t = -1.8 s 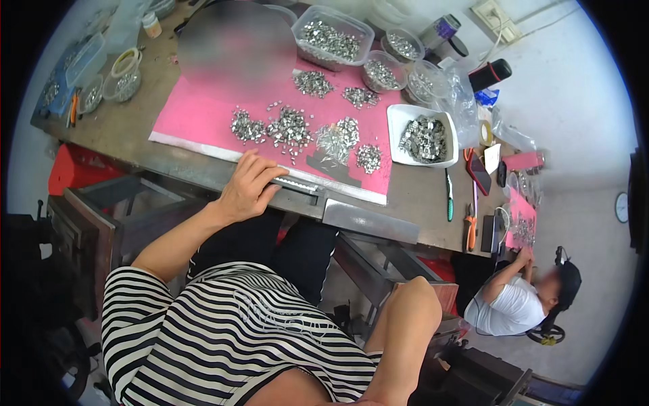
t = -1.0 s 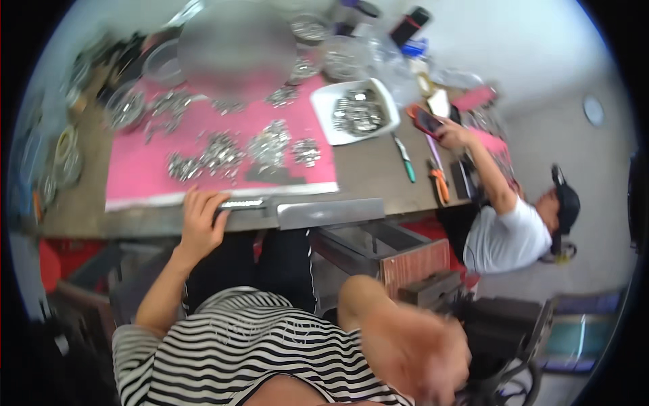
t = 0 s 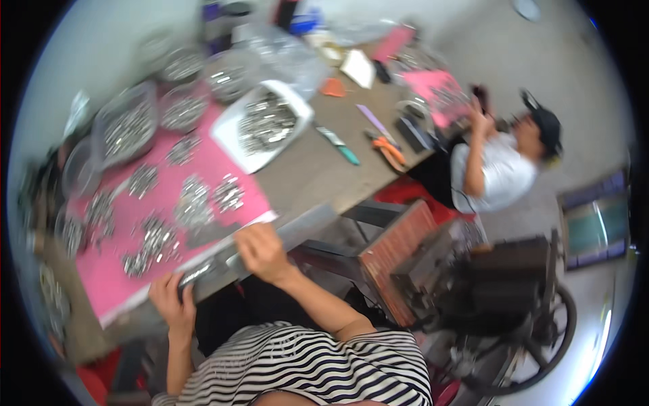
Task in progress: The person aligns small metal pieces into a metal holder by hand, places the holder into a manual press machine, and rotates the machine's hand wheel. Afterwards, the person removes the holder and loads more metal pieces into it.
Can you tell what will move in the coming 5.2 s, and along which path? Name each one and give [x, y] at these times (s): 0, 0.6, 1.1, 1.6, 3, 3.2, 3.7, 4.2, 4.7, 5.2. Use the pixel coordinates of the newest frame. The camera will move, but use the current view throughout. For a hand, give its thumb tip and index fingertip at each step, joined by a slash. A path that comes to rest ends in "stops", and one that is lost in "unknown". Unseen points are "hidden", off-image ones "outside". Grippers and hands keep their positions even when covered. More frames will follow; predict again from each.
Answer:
long dark metal holder: [197, 276] [206, 271] [207, 264] [212, 255] [187, 270] [192, 266] [176, 275] stops
shiny strip of metal links: [199, 272] [199, 272] [202, 266] hidden [193, 263] [255, 147] hidden hidden hidden hidden
left hand: [187, 284]/[178, 272] [203, 279]/[190, 266] [201, 274]/[191, 262] [204, 268]/[195, 257] [197, 275]/[176, 260] [198, 276]/[177, 260] [245, 222]/[234, 196] [228, 216]/[226, 213] [239, 213]/[236, 209] [231, 214]/[230, 211]
right hand: [239, 240]/[240, 234] [214, 157]/[210, 154] [229, 260]/[219, 237] [230, 255]/[220, 230] [221, 236]/[211, 236] [260, 155]/[254, 146] [255, 215]/[241, 200] [266, 209]/[260, 203] [258, 208]/[253, 204] [260, 206]/[257, 203]

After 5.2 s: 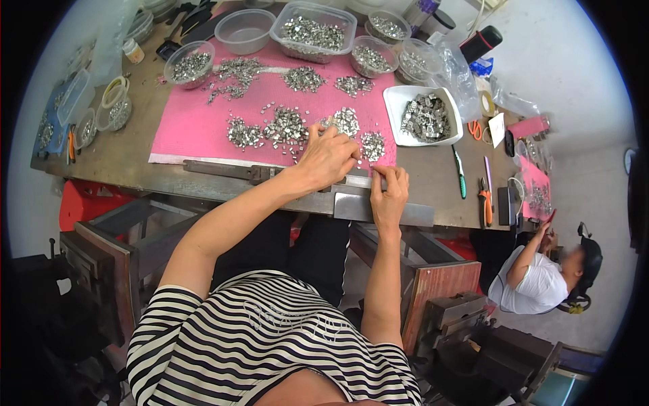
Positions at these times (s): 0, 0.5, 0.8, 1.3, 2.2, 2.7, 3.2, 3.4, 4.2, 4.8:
long dark metal holder: [264, 175] [264, 175] [264, 175] [248, 172] [310, 182] [309, 181] [249, 172] [319, 183] [312, 181] [311, 180]
left hand: [352, 160]/[353, 158] [356, 166]/[354, 163] [328, 157]/[325, 154] [308, 180]/[307, 174] [301, 178]/[303, 172] [297, 176]/[302, 170] [301, 174]/[306, 162] [313, 180]/[308, 159] [304, 178]/[305, 164] [300, 174]/[305, 160]
right hand: [377, 172]/[377, 168] [373, 171]/[376, 167] [372, 173]/[374, 171] [320, 180]/[321, 175] [376, 167]/[378, 165] [350, 175]/[353, 170] [322, 180]/[319, 172] [347, 179]/[347, 173] [362, 118]/[362, 117] [330, 179]/[332, 173]

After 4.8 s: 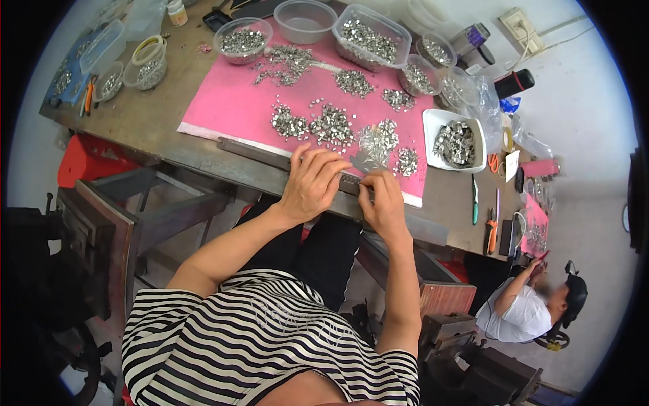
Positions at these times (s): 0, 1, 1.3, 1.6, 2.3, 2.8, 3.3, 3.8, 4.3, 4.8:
long dark metal holder: [347, 184] [305, 170] stops
left hand: [336, 175]/[346, 163] [304, 147]/[311, 89] [316, 131]/[321, 80] [310, 115]/[311, 81] [287, 132]/[285, 128] [295, 141]/[294, 136] [292, 140]/[293, 135] [285, 142]/[283, 139] [285, 141]/[283, 138] [298, 148]/[297, 145]
right hand: [362, 185]/[366, 180] [370, 187]/[371, 182] [364, 174]/[364, 168] [324, 149]/[321, 143] [323, 143]/[322, 140] [314, 139]/[318, 138] [328, 172]/[331, 169] [327, 169]/[328, 165] [313, 136]/[316, 133] [313, 135]/[317, 132]

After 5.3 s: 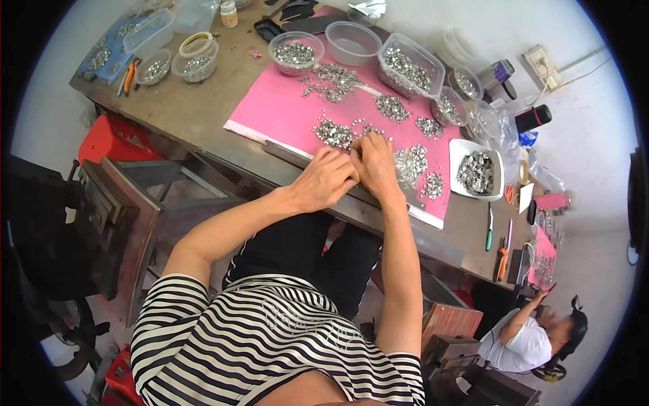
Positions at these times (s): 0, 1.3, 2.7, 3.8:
long dark metal holder: [300, 160] [359, 190] [335, 181] [336, 181]
left hand: [351, 183]/[351, 180] [352, 184]/[355, 172] [321, 169]/[326, 153] [335, 154]/[333, 149]
right hand: [353, 152]/[357, 148] [385, 192]/[390, 189] [387, 193]/[390, 189] [351, 154]/[353, 151]

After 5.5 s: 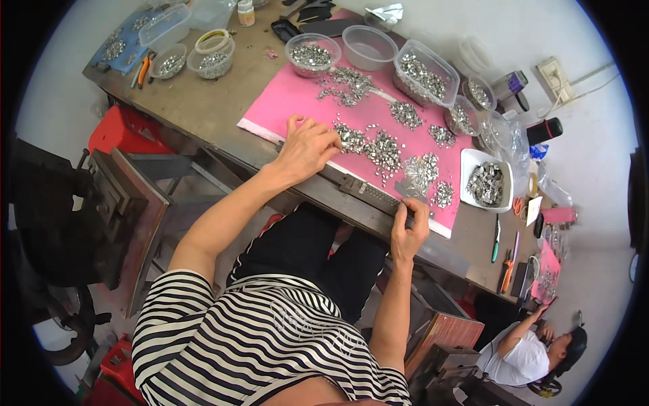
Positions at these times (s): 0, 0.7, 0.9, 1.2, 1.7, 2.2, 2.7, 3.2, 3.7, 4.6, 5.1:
long dark metal holder: [351, 186] [378, 200] [384, 203] [388, 205] [351, 185] [347, 183] [347, 184] [344, 183] [358, 190] [383, 204] [349, 192]
left hand: [338, 149]/[337, 145] [374, 193]/[372, 188] [379, 199]/[377, 193] [382, 201]/[380, 195] [333, 146]/[330, 143] [333, 143]/[330, 142] [332, 145]/[330, 145] [331, 143]/[332, 141] [333, 145]/[333, 143] [377, 197]/[380, 194] [345, 197]/[344, 182]

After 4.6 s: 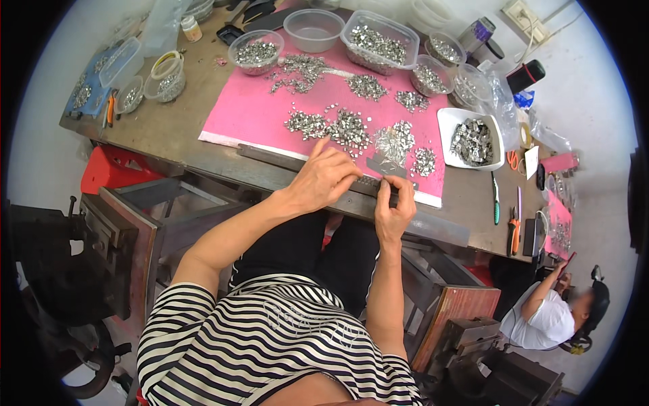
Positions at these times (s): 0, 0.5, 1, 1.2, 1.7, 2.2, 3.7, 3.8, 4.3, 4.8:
long dark metal holder: [363, 185] [325, 180] [326, 181] [327, 173] [335, 176] [335, 176] [335, 176] [335, 176] [343, 179] [335, 178]
left hand: [352, 179]/[354, 175] [320, 186]/[314, 171] [321, 186]/[315, 173] [324, 175]/[317, 161] [346, 157]/[338, 152] [340, 150]/[339, 150] [341, 151]/[339, 149] [340, 152]/[338, 149] [336, 174]/[335, 167] [334, 172]/[335, 166]
right hand: [384, 183]/[387, 179] [372, 198]/[382, 186] [376, 199]/[385, 188] [377, 191]/[382, 178] [364, 158]/[362, 151] [364, 156]/[366, 152] [361, 158]/[363, 154] [361, 158]/[363, 153] [357, 167]/[361, 162] [351, 176]/[350, 169]

